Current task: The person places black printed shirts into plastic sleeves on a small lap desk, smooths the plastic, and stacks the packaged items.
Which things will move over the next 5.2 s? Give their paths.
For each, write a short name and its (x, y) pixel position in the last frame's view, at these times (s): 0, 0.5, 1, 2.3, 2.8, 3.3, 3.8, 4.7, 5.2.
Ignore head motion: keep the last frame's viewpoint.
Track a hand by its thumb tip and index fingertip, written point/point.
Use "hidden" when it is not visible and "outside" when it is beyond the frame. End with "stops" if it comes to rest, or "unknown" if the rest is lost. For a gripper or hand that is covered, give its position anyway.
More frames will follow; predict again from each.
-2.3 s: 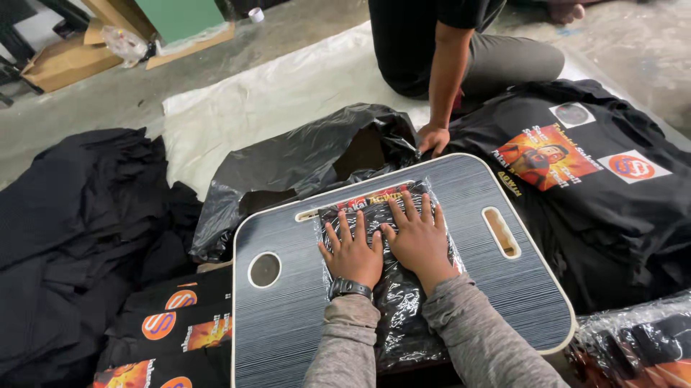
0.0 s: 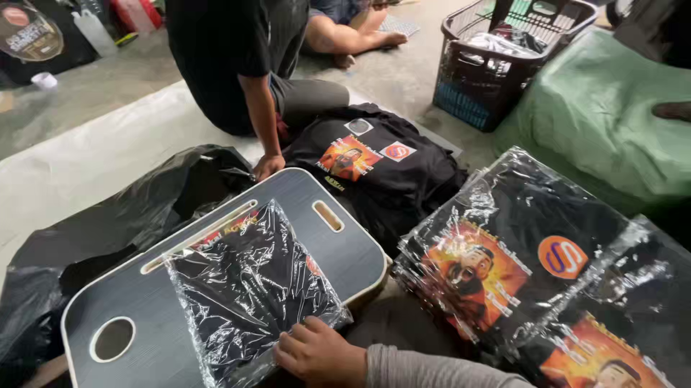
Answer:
black printed shirt packaged in plastic: (257, 291) (402, 371) (531, 258) (430, 254) hidden hidden hidden hidden hidden
clear plastic sleeve: hidden hidden hidden hidden hidden hidden hidden (247, 257) (293, 283)
right hand: (279, 364)/(280, 353) (445, 295)/(421, 290) (608, 188)/(604, 182) (386, 201)/(366, 174) (222, 277)/(222, 269) (224, 280)/(229, 278) (224, 277)/(224, 270) (299, 260)/(309, 224) (342, 254)/(364, 209)

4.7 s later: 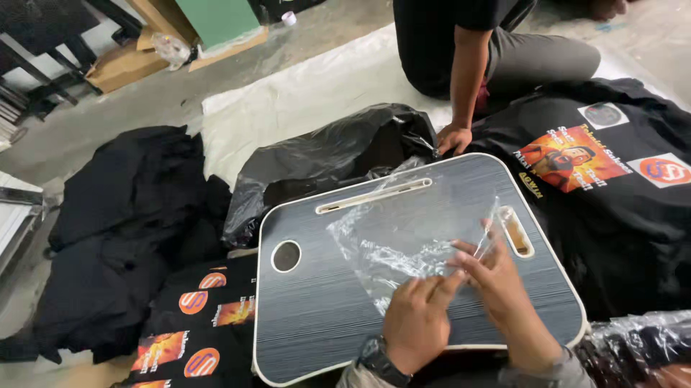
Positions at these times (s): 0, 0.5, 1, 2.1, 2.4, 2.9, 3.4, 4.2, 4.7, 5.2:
clear plastic sleeve: (412, 235) (448, 282) (398, 288) (366, 297) (368, 296) (365, 298) (363, 296) (364, 296) (361, 296) (362, 291)
left hand: (447, 311)/(463, 279) (397, 335)/(382, 295) (395, 354)/(384, 340) (407, 282)/(396, 245) (409, 283)/(399, 245) stops
right hand: (465, 262)/(489, 224) (522, 281)/(583, 241) (427, 329)/(428, 299) (463, 294)/(465, 273) (467, 290)/(468, 284) (470, 296)/(470, 290) (465, 294)/(465, 288) (471, 316)/(471, 314) (439, 316)/(423, 296) (462, 326)/(450, 315)

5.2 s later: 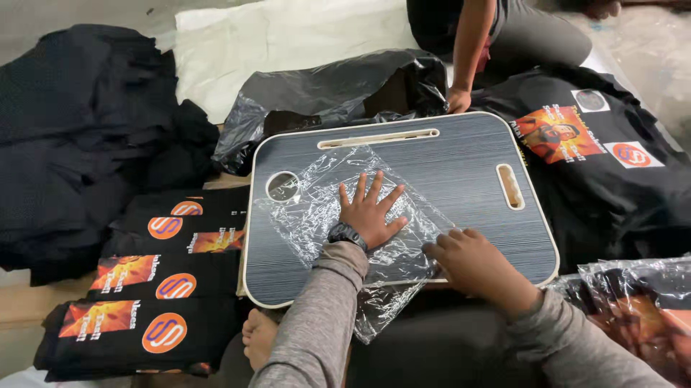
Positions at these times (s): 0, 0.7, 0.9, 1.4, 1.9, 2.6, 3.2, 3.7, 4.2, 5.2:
clear plastic sleeve: (356, 232) (359, 226) (358, 227) (366, 229) (369, 226) (370, 224) (367, 235) (375, 236) (386, 243) (433, 210)
left hand: (407, 224)/(402, 193) (410, 224)/(405, 191) (411, 223)/(404, 190) (410, 222)/(404, 189) (410, 221)/(403, 188) (410, 222)/(403, 188) (409, 222)/(402, 188) (404, 198)/(390, 174) (372, 158)/(352, 143) (230, 232)/(232, 217)
right hand: (448, 269)/(437, 260) (461, 293)/(443, 254) (439, 282)/(424, 262) (429, 310)/(423, 302) (431, 318)/(429, 285) (416, 319)/(403, 307) (425, 343)/(426, 332) (416, 278)/(429, 237) (425, 284)/(434, 239) unknown

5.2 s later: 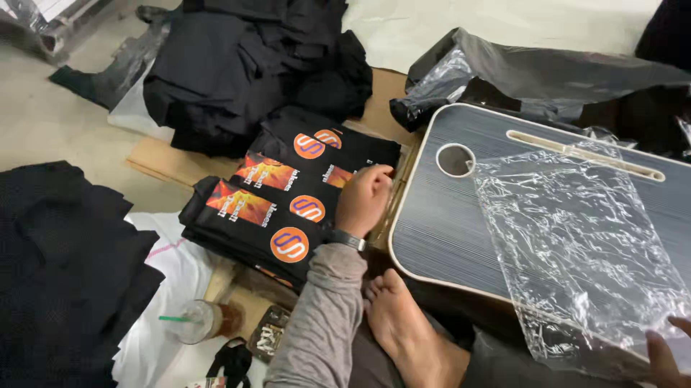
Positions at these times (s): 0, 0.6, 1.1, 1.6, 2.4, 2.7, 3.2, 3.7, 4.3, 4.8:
left hand: (386, 187)/(394, 174) (375, 208)/(371, 198) (383, 205)/(375, 195) (390, 169)/(388, 165) (389, 175)/(382, 157) (392, 183)/(383, 167) (383, 201)/(388, 174) (385, 186)/(381, 175) (390, 180)/(380, 175) (379, 157)/(375, 165)

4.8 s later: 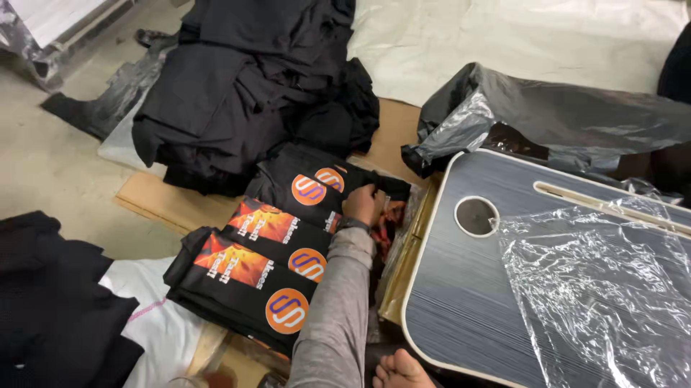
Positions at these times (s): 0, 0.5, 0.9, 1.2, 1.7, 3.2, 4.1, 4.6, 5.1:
folded black printed shirt: (322, 203) (322, 204) (325, 208) (332, 196) (392, 282) hidden hidden outside outside
left hand: (386, 198)/(381, 205) (399, 237)/(392, 214) (403, 229)/(385, 222) (382, 180)/(368, 187) (354, 328)/(371, 252) unknown
right hand: (403, 353)/(388, 359) (397, 349)/(379, 352) (394, 351)/(376, 352) (395, 350)/(380, 353) outside/(488, 308) unknown

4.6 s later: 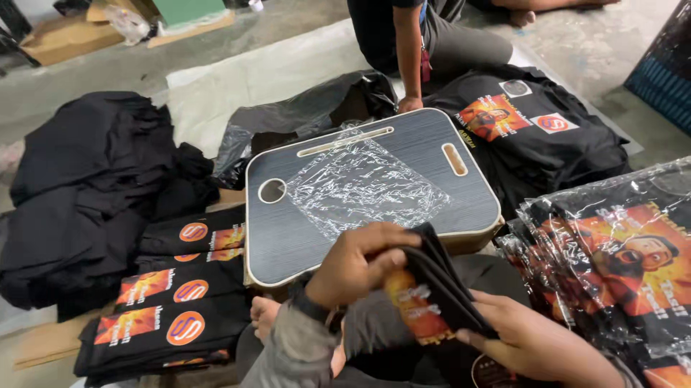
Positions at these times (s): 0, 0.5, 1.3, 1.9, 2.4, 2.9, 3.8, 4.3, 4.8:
clear plastic sleeve: (365, 192) (368, 196) (383, 211) (409, 180) (447, 178) (421, 125) (366, 191) (364, 178) (364, 170)
folded black printed shirt: (443, 307) (469, 293) (420, 286) (416, 265) (442, 237) (419, 192) (358, 222) (381, 207) (377, 206)
left hand: (401, 257)/(414, 244) (400, 265)/(396, 241) (404, 274)/(408, 262) (349, 302)/(347, 235) outside/(442, 282) (349, 265)/(354, 223) (337, 226)/(349, 236) (330, 199)/(340, 210) (340, 269)/(332, 261)
right hand: (458, 344)/(448, 332) (475, 301)/(468, 284) (429, 315)/(408, 288) (417, 312)/(417, 292) (501, 247)/(449, 251) (411, 191)/(405, 181) (370, 237)/(361, 215) (386, 220)/(380, 195) (436, 247)/(442, 226)

